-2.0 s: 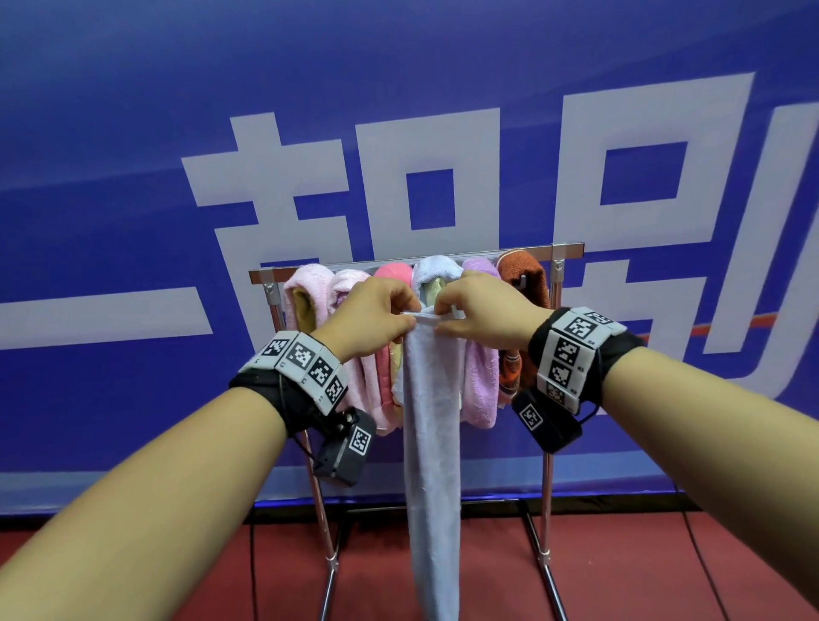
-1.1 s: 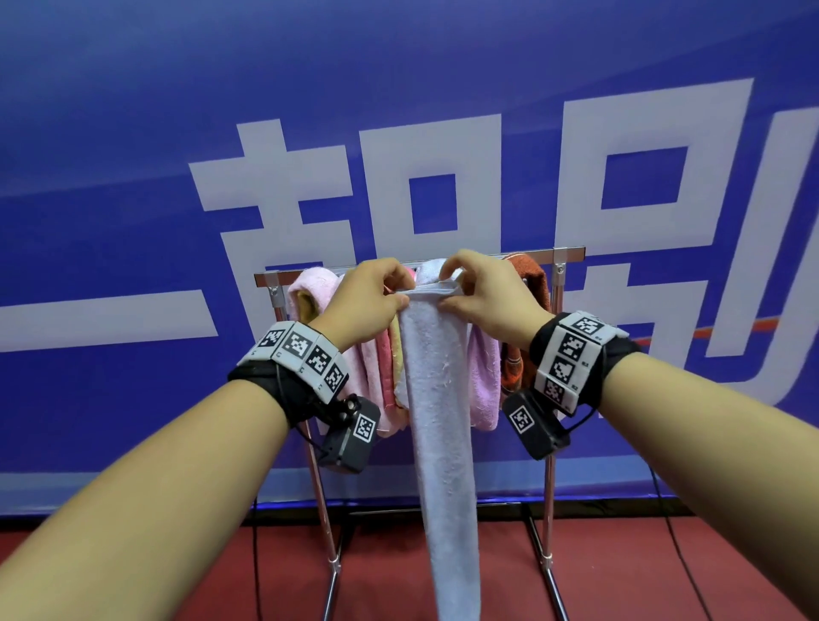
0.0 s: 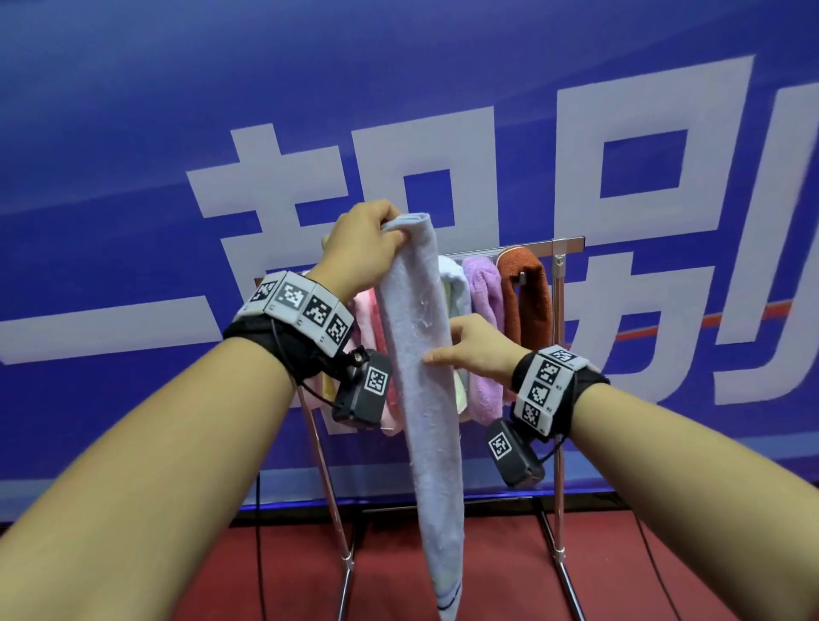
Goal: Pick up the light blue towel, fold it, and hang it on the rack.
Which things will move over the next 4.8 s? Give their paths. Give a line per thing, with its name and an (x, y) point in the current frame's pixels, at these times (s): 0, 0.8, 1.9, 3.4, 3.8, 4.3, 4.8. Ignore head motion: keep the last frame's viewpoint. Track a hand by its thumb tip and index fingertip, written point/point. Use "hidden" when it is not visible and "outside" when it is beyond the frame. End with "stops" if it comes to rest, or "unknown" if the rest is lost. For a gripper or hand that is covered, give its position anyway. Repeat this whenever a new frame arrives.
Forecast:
light blue striped towel: (429, 403) (414, 378) (478, 318) (537, 265) (543, 254) (543, 228) (526, 236)
left hand: (402, 229)/(402, 238) (355, 200)/(359, 204) (397, 334)/(404, 325) (505, 276)/(506, 270) (514, 268)/(517, 266) (515, 252)/(512, 253) (504, 256)/(498, 264)
right hand: (425, 358)/(430, 354) (401, 391)/(406, 375) (486, 290)/(479, 293) (572, 278)/(565, 267) (576, 261)/(562, 262) (568, 240)/(564, 244) (553, 256)/(545, 255)

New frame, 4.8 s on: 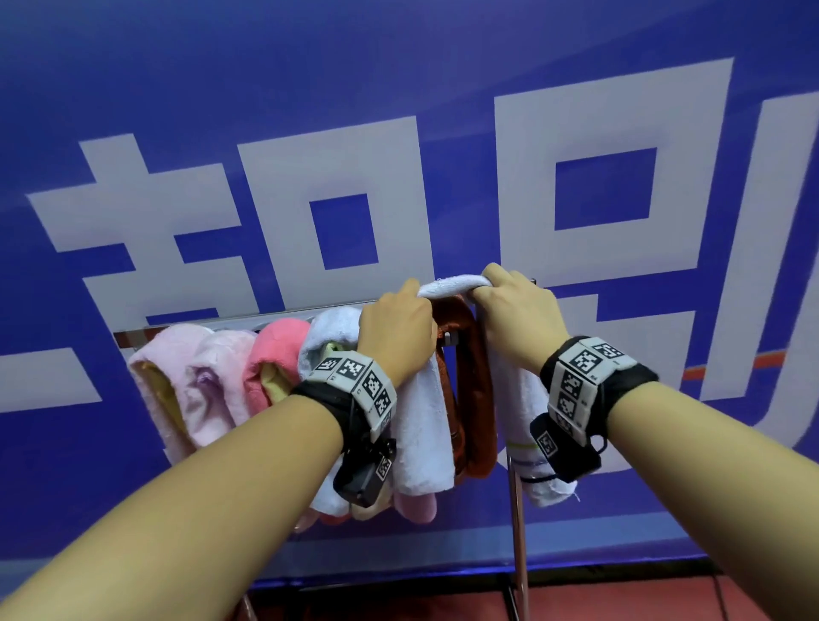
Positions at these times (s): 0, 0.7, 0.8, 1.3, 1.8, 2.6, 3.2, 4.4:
light blue striped towel: (453, 284) (459, 285) (457, 290) (462, 291) (454, 301) (450, 308) (449, 309) (444, 311)
left hand: (423, 311)/(417, 321) (415, 313)/(425, 319) (418, 327)/(424, 327) (427, 331)/(434, 328) (433, 342)/(449, 325) (443, 387)/(419, 388) (427, 403)/(414, 399) (416, 380)/(417, 374)
right hand: (489, 310)/(480, 309) (490, 311)/(484, 312) (488, 314)/(480, 312) (492, 314)/(486, 313) (482, 330)/(477, 331) (457, 381)/(474, 391) (481, 370)/(483, 378) (425, 366)/(417, 355)

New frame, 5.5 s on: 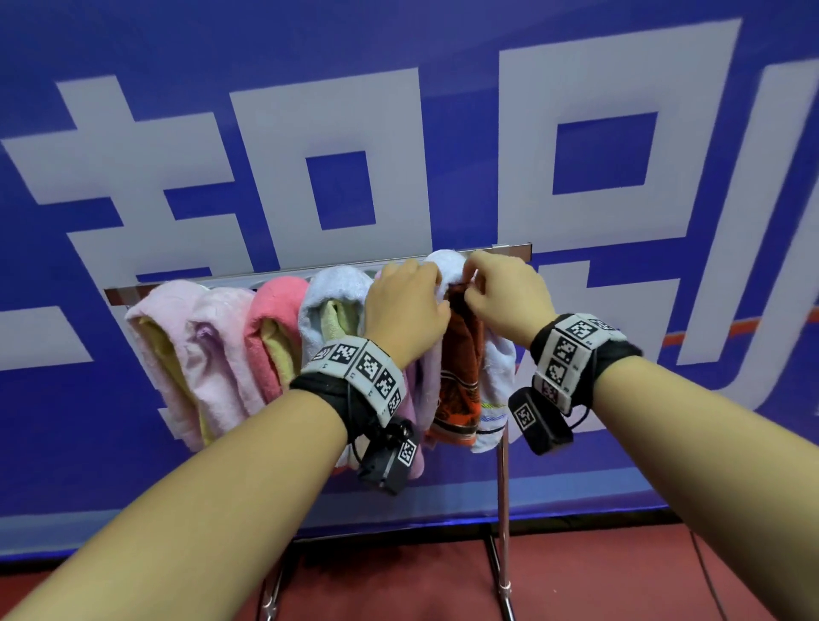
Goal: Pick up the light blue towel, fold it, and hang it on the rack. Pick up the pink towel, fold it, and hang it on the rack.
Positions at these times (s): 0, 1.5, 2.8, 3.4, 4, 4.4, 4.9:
light blue striped towel: (448, 266) (420, 321) stops
left hand: (442, 295)/(435, 284) (349, 485)/(359, 473) outside outside outside outside (300, 575)/(286, 566)
right hand: (476, 287)/(466, 280) (399, 478)/(384, 462) outside outside outside outside outside/(328, 620)

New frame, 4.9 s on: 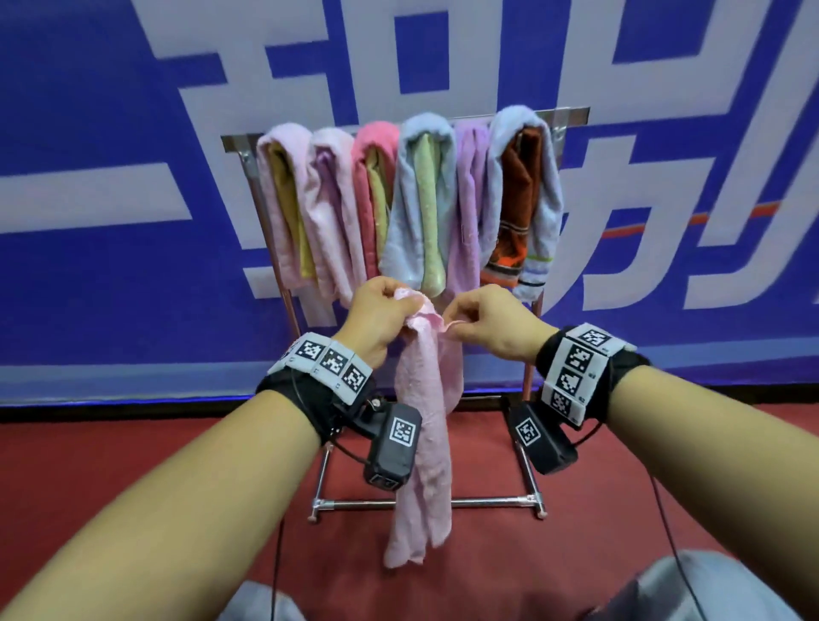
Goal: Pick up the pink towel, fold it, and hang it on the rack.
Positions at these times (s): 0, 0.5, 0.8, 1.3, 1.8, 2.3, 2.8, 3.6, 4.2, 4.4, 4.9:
pale pink towel: (427, 429) (433, 408) (442, 381) (435, 369) (431, 382) (433, 365) (434, 393) (431, 414) (434, 416) (438, 415) (425, 428)
left hand: (418, 305)/(412, 294) (435, 304)/(411, 296) (382, 245)/(386, 269) (328, 236)/(339, 249) (327, 262)/(329, 275) (331, 285)/(340, 295) (308, 278)/(317, 291) (321, 304)/(341, 304) (337, 311)/(348, 305) (365, 301)/(377, 297) (415, 299)/(424, 301)
right hand: (449, 336)/(442, 326) (455, 240)/(454, 243) (467, 259)/(474, 259) (484, 289)/(501, 286) (511, 250)/(515, 252) (525, 240)/(543, 247) (527, 247)/(543, 253) (515, 285)/(512, 280) (508, 314)/(498, 303) (476, 311)/(471, 309) (431, 298)/(442, 302)

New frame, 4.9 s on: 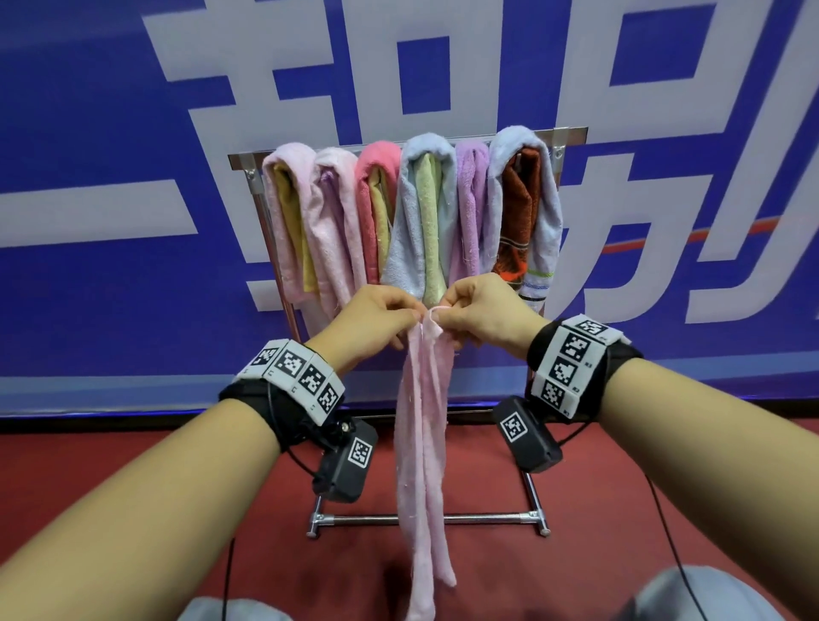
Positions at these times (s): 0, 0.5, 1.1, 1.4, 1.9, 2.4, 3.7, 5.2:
pale pink towel: (424, 448) (446, 461) (444, 460) (415, 400) (399, 326) (403, 284) (407, 292) (418, 296)
left hand: (416, 316)/(424, 318) (427, 325)/(431, 320) (416, 313)/(435, 311) (392, 253)/(414, 254) (339, 162)/(362, 165) (321, 117)/(336, 116) (327, 153)/(364, 163) (383, 160)/(394, 148)
right hand: (431, 315)/(442, 319) (419, 318)/(449, 328) (427, 345)/(462, 341) (450, 334)/(464, 329) (460, 206)/(490, 214) (449, 130)/(459, 136) (457, 146)/(429, 155) (385, 160)/(399, 156)

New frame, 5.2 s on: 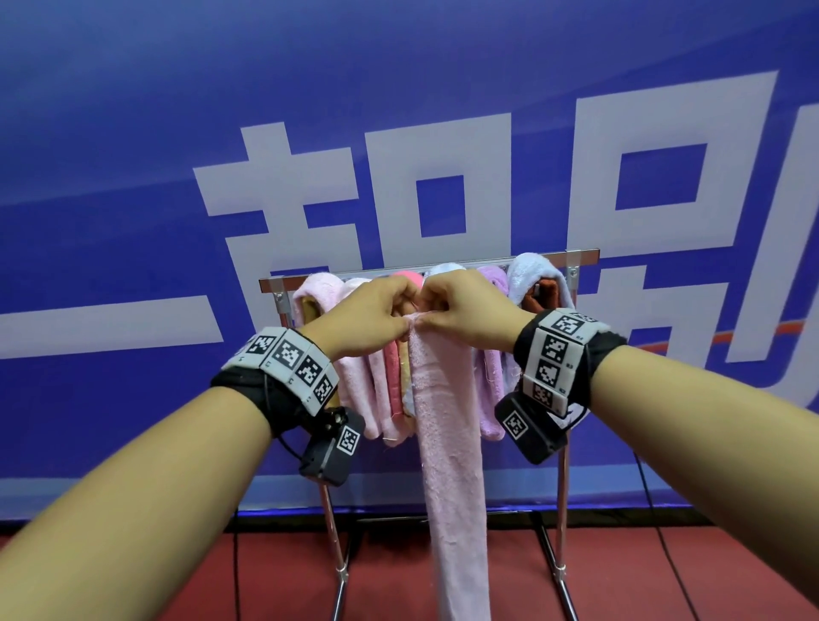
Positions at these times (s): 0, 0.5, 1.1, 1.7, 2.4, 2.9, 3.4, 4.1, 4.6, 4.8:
pale pink towel: (450, 461) (431, 454) (417, 467) (449, 440) (455, 405) (439, 366) (465, 359) (512, 345) (526, 301) (521, 294)
left hand: (411, 320)/(422, 308) (399, 321)/(409, 305) (386, 316)/(401, 307) (439, 323)/(430, 313) (428, 229)/(431, 234) (318, 223)/(315, 231) (411, 336)/(399, 331) (485, 323)/(504, 323) (481, 297)/(489, 293) (477, 284)/(481, 281)
right hand: (414, 321)/(427, 315) (431, 324)/(427, 315) (437, 329)/(436, 321) (436, 312)/(433, 272) (443, 388)/(444, 375) (464, 373)/(469, 381) (458, 314)/(452, 316) (524, 335)/(514, 311) (537, 297)/(546, 283) (525, 284)/(496, 272)

